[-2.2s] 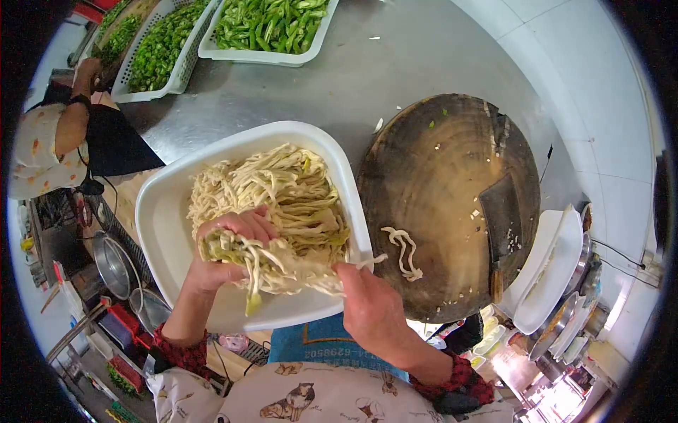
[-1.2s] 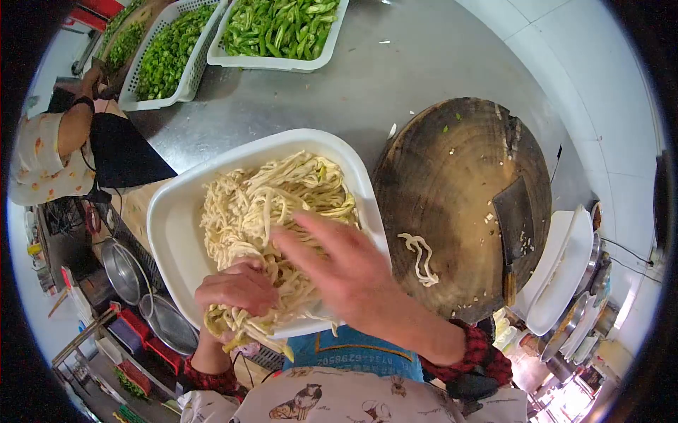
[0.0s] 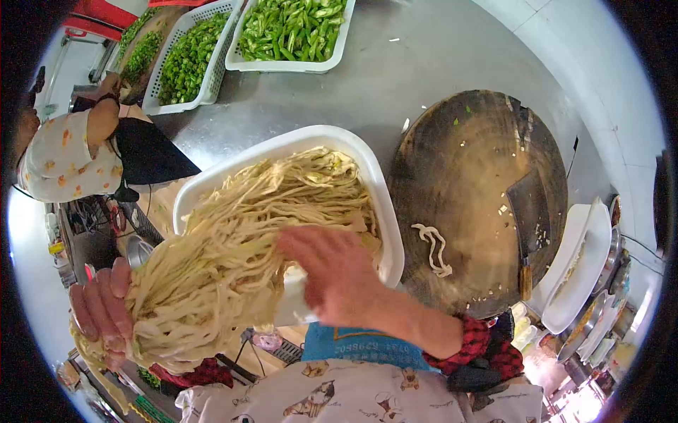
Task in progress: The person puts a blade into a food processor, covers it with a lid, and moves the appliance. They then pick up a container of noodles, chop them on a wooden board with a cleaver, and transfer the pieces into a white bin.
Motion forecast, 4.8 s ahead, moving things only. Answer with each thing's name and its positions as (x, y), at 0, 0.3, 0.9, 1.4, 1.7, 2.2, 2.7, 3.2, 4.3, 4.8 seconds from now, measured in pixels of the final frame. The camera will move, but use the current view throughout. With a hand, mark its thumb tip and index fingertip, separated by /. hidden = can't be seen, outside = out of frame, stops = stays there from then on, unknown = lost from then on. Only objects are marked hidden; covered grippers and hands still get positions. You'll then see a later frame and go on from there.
bunch of long pale noodles: (201, 291) (211, 299) (213, 341) (180, 320) (124, 336) (107, 372) (502, 244) (503, 232) (514, 225) (513, 223)
cleaver with wooden handle: (529, 214) (529, 214) (529, 214) (529, 214) (529, 214) (529, 214) (532, 216) (580, 252) (563, 248) (566, 242)
left hand: (132, 379)/(96, 336) (145, 373)/(114, 335) (196, 335)/(190, 315) (101, 379)/(90, 356) unknown
right hand: (305, 269)/(281, 234) (299, 274)/(284, 242) (220, 317)/(204, 289) (277, 235)/(251, 214) (272, 233)/(255, 214) (343, 317)/(339, 313) (516, 264)/(534, 259) (561, 293)/(571, 279) (546, 286)/(554, 279) (548, 279)/(555, 277)

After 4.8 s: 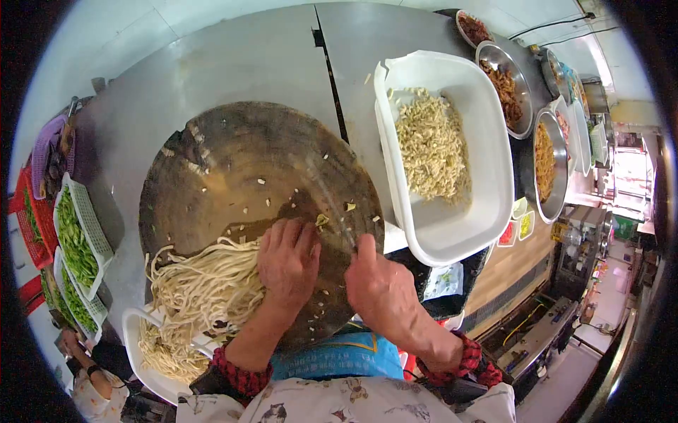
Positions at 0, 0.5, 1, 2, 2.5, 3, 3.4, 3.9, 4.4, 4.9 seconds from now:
bunch of long pale noodles: (214, 283) (214, 281) (212, 284) (214, 276) (213, 282) (213, 282) (209, 272) (207, 274) (202, 281) (200, 272)
cleaver with wooden handle: (332, 203) (297, 213) (327, 228) (297, 235) (312, 253) (337, 226) (293, 233) (304, 248) (313, 233) (265, 221)
left hand: (314, 244)/(309, 227) (315, 248)/(308, 227) (298, 257)/(289, 227) (303, 250)/(297, 231) (298, 245)/(289, 229) (293, 247)/(287, 230) (298, 247)/(287, 227) (294, 249)/(285, 231) (279, 252)/(275, 238) (285, 248)/(276, 234)
right hand: (352, 263)/(361, 253) (340, 272)/(347, 262) (359, 290)/(369, 284) (338, 295)/(342, 288) (355, 309)/(362, 304) (351, 283)/(368, 282) (338, 295)/(343, 288) (350, 308)/(360, 299) (346, 286)/(363, 284) (327, 283)/(329, 274)

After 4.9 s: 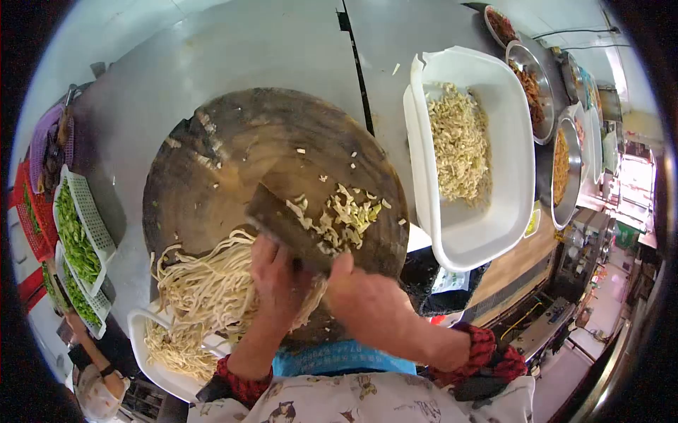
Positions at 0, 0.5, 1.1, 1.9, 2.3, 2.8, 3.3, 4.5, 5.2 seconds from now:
bunch of long pale noodles: (214, 280) (215, 280) (213, 284) (212, 282) (212, 283) (210, 281) (210, 288) (207, 291) (208, 293)
cleaver with wooden handle: (288, 226) (318, 255) (321, 265) (316, 266) (312, 201) (296, 248) (314, 266) (306, 277) (316, 207)
left hand: (306, 252)/(298, 238) (304, 255)/(294, 239) (305, 258)/(292, 240) (303, 261)/(291, 241) (295, 255)/(289, 244) (304, 259)/(290, 240) (291, 261)/(283, 247) (290, 265)/(276, 246) (286, 266)/(270, 243)
right hand: (350, 291)/(355, 282) (364, 311)/(375, 305) (373, 320)/(384, 316) (367, 321)/(378, 316) (336, 262)/(353, 255) (353, 303)/(360, 296) (369, 319)/(385, 311) (364, 325)/(370, 319) (342, 269)/(358, 257)

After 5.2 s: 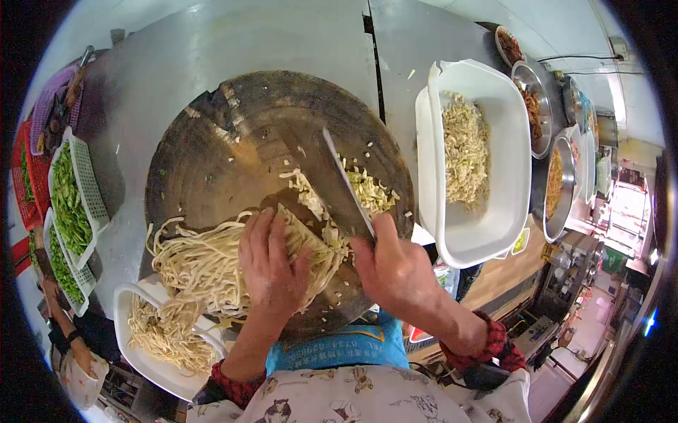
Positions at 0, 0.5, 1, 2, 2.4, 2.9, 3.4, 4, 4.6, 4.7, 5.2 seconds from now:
bunch of long pale noodles: (212, 266) (217, 271) (220, 272) (210, 260) (209, 266) (214, 270) (207, 262) (214, 272) (221, 276) (221, 278) (214, 279)
cleaver with wooden handle: (337, 185) (316, 236) (346, 223) (257, 203) (316, 250) (332, 214) (289, 247) (367, 168) (354, 232) (358, 231) (311, 277)
left hand: (295, 246)/(284, 220) (313, 251)/(278, 219) (317, 273)/(283, 219) (299, 243)/(285, 228) (292, 246)/(286, 237) (289, 249)/(283, 239) (299, 252)/(285, 236) (321, 254)/(277, 214) (299, 279)/(273, 230) (303, 275)/(278, 234) (294, 276)/(275, 250)
right hand: (357, 248)/(374, 236) (352, 285)/(367, 279) (380, 278)/(391, 268) (314, 261)/(325, 252) (358, 304)/(376, 299) (357, 276)/(374, 275) (338, 298)/(347, 292) (377, 239)/(396, 234) (384, 291)/(399, 285) (384, 295)/(399, 288) (368, 326)/(374, 322)

